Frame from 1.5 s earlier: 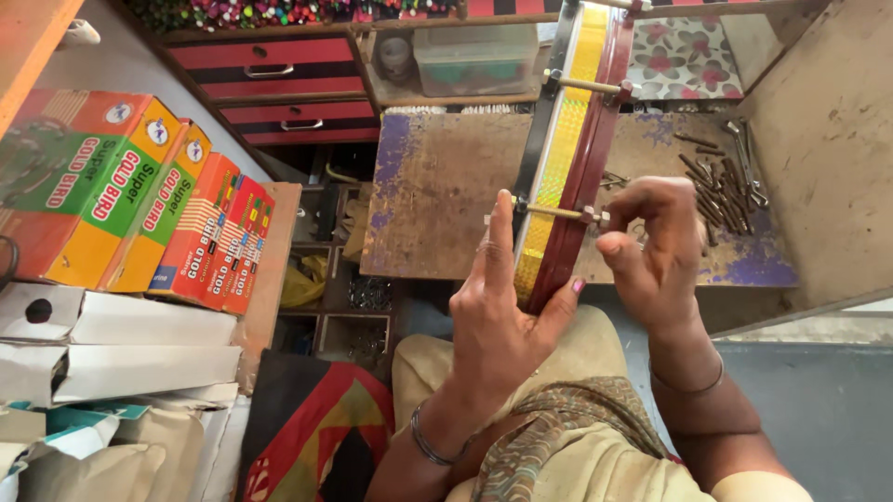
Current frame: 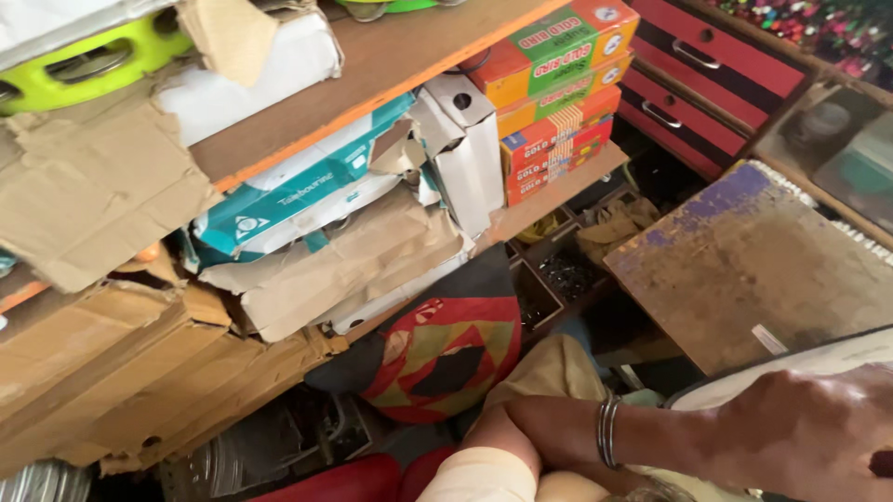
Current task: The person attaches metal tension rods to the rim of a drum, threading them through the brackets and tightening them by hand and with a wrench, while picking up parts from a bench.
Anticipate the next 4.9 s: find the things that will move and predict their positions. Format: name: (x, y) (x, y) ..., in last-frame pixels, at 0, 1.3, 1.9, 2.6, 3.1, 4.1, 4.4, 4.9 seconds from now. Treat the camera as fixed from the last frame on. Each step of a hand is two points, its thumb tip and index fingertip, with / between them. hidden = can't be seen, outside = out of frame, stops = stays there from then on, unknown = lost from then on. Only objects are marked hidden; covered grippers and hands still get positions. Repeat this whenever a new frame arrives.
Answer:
maroon and gold drum: (795, 365) (790, 381) (815, 368) outside outside outside outside outside
left hand: outside outside outside outside (857, 478)/(881, 341) (852, 470)/(863, 334) (860, 463)/(867, 326) (865, 452)/(856, 311)
right hand: (802, 394)/(798, 389) (736, 352)/(744, 352) (763, 367)/(777, 369) (867, 431)/outside outside outside outside outside

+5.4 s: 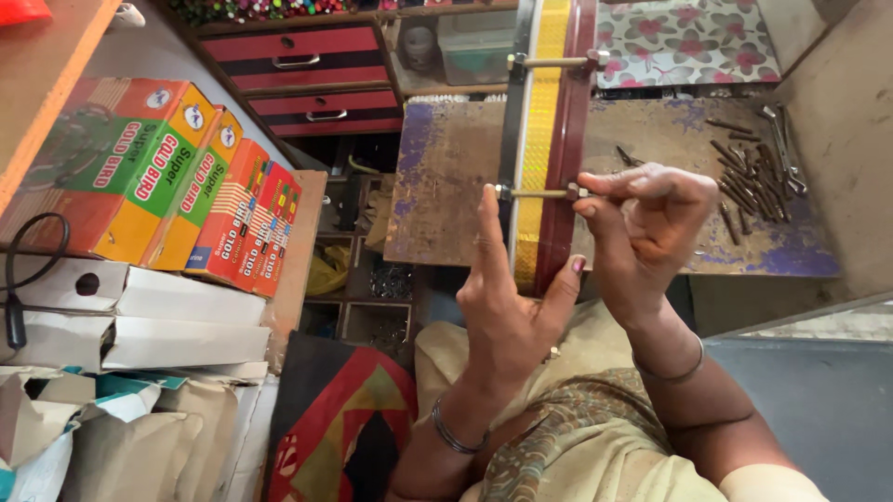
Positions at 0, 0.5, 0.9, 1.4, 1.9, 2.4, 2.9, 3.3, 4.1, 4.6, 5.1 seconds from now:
maroon and gold drum: (547, 132) (578, 158) (554, 176) (547, 190) (550, 180) (521, 174) (537, 145) (543, 144) (536, 131) (532, 139) (505, 183)
small silver nut: (582, 191) (603, 261) (585, 211) hidden hidden hidden hidden hidden hidden hidden hidden
metal tension rod: hidden hidden hidden hidden hidden hidden hidden hidden hidden (754, 125) (500, 149)
left hand: (576, 259)/(480, 187) (550, 292)/(523, 238) (529, 254)/(516, 210) (540, 122)/(541, 120) (539, 111)/(542, 134) (500, 62)/(486, 44) (567, 237)/(479, 163) (549, 232)/(486, 177) (555, 222)/(490, 166) (549, 240)/(473, 165) (542, 243)/(460, 176)
right hand: (586, 196)/(642, 190) (582, 321)/(594, 262) (542, 329)/(538, 304) (563, 233)/(536, 210) (543, 254)/(531, 241) (530, 270)/(527, 254) (544, 251)/(521, 226) (658, 247)/(651, 231) (703, 219)/(707, 221) (764, 145)/(764, 142) (442, 122)/(440, 108)

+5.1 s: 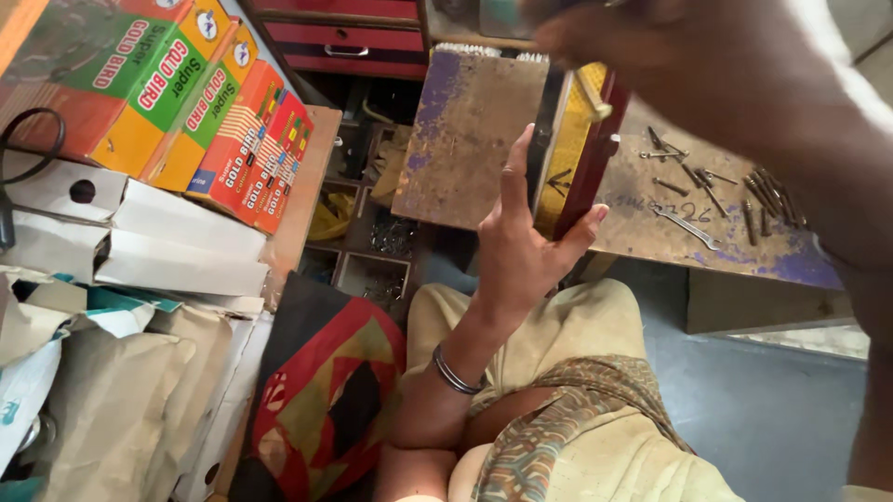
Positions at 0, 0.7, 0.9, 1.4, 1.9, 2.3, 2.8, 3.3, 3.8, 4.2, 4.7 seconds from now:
maroon and gold drum: (575, 139) (524, 152) (491, 105) (513, 100) (556, 95) (565, 85) (554, 82) (568, 91) (553, 140) (563, 144) (561, 152)
metal tension rod: (592, 95) (530, 128) (565, 101) (658, 182) (696, 215) stops
left hand: (603, 211)/(525, 125) (568, 189)/(485, 118) (539, 167)/(448, 113) (527, 151)/(432, 100) (561, 164)/(472, 105) (571, 181)/(494, 108) (577, 176)/(491, 106) (609, 162)/(528, 85) (597, 170)/(513, 97) (605, 176)/(520, 104) (602, 180)/(524, 108)
right hand: (538, 50)/(534, 36) (528, 93)/(496, 70) (605, 62)/(593, 35) (767, 156)/(774, 146) (746, 210)/(753, 208) (726, 216)/(734, 210) (783, 136)/(792, 132) outside (446, 69)/(444, 44) (449, 78)/(452, 67) (493, 98)/(502, 104)

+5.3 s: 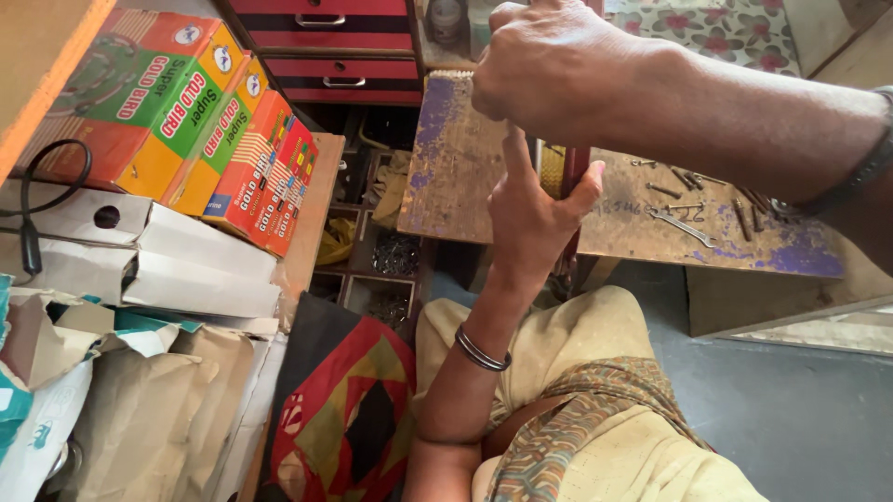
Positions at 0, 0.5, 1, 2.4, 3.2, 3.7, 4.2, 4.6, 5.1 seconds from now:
maroon and gold drum: (558, 162) (563, 163) (563, 116) (602, 85) (625, 74) (646, 80) stops
metal tension rod: hidden hidden (562, 95) (561, 149) (602, 142) (619, 157) (618, 160) stops
small silver nut: hidden hidden hidden hidden (673, 165) (661, 167) (659, 166) stops
left hand: (600, 167)/(515, 102) (601, 172)/(508, 103) (598, 166)/(511, 97) (594, 214)/(518, 121) (618, 208)/(543, 115) (632, 224)/(562, 128) (632, 224)/(563, 132) stops

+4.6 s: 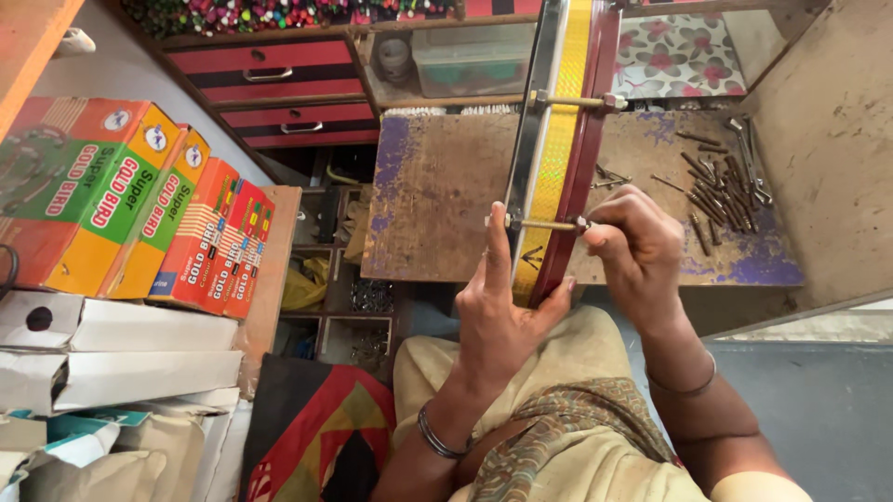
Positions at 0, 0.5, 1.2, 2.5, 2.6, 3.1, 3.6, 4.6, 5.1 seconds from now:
maroon and gold drum: (565, 139) (561, 143) (558, 146) (560, 143) (559, 146) (549, 143) (537, 147) (545, 181) (543, 161)
metal tension rod: (546, 224) (543, 221) (539, 225) (542, 223) (541, 226) (533, 221) (524, 232) (554, 162) (558, 139)
small silver nut: (586, 224) (584, 221) (581, 227) (584, 227) (581, 230) (575, 224) (565, 234) (592, 161) (593, 138)
left hand: (570, 282)/(489, 203) (569, 281)/(488, 200) (566, 279)/(482, 201) (567, 279)/(486, 202) (566, 280)/(486, 203) (564, 278)/(480, 202) (557, 285)/(476, 212) (555, 301)/(464, 218) (518, 282)/(500, 254)
right hand: (585, 225)/(593, 227) (589, 216)/(595, 241) (591, 229)/(599, 218) (584, 238)/(596, 219) (580, 237)/(594, 219) (575, 231)/(586, 215) (560, 246)/(574, 227) (598, 219)/(583, 217) (549, 257)/(545, 245)

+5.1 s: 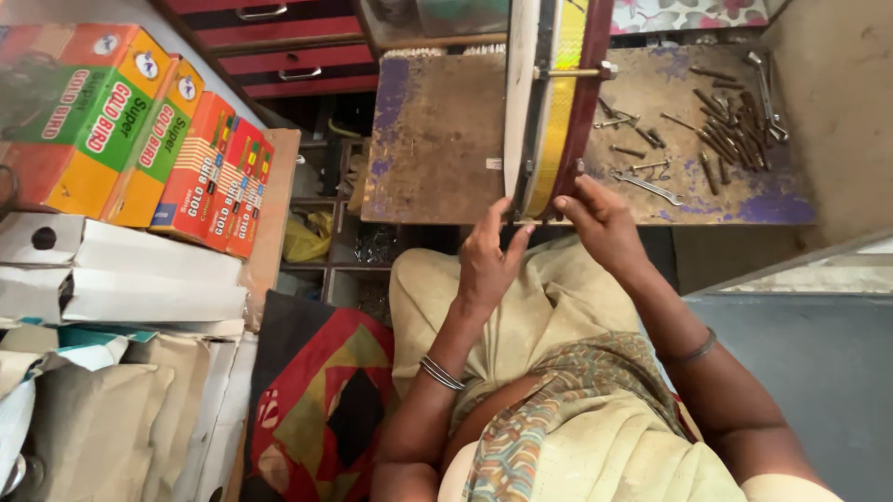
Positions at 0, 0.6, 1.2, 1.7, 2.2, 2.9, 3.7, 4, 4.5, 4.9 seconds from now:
maroon and gold drum: (555, 98) (543, 110) (521, 75) (540, 57) (566, 38) (549, 44) (543, 101) stops
metal tension rod: (572, 72) hidden hidden outside outside hidden hidden hidden hidden hidden
small silver nut: (610, 70) hidden hidden outside outside hidden hidden hidden hidden hidden
metal tension rod: hidden hidden hidden hidden hidden (665, 1) outside (471, 1) hidden hidden
left hand: (527, 226)/(508, 198) (549, 242)/(492, 210) (552, 229)/(471, 171) (550, 229)/(473, 162) (569, 208)/(499, 128) (567, 182)/(487, 102) (571, 188)/(497, 105) stops
right hand: (558, 202)/(555, 189) (551, 214)/(550, 185) (613, 161)/(596, 161) (685, 146)/(690, 127) (692, 141)/(696, 126) outside outside outside (511, 7)/(486, 33) (520, 20)/(524, 33)

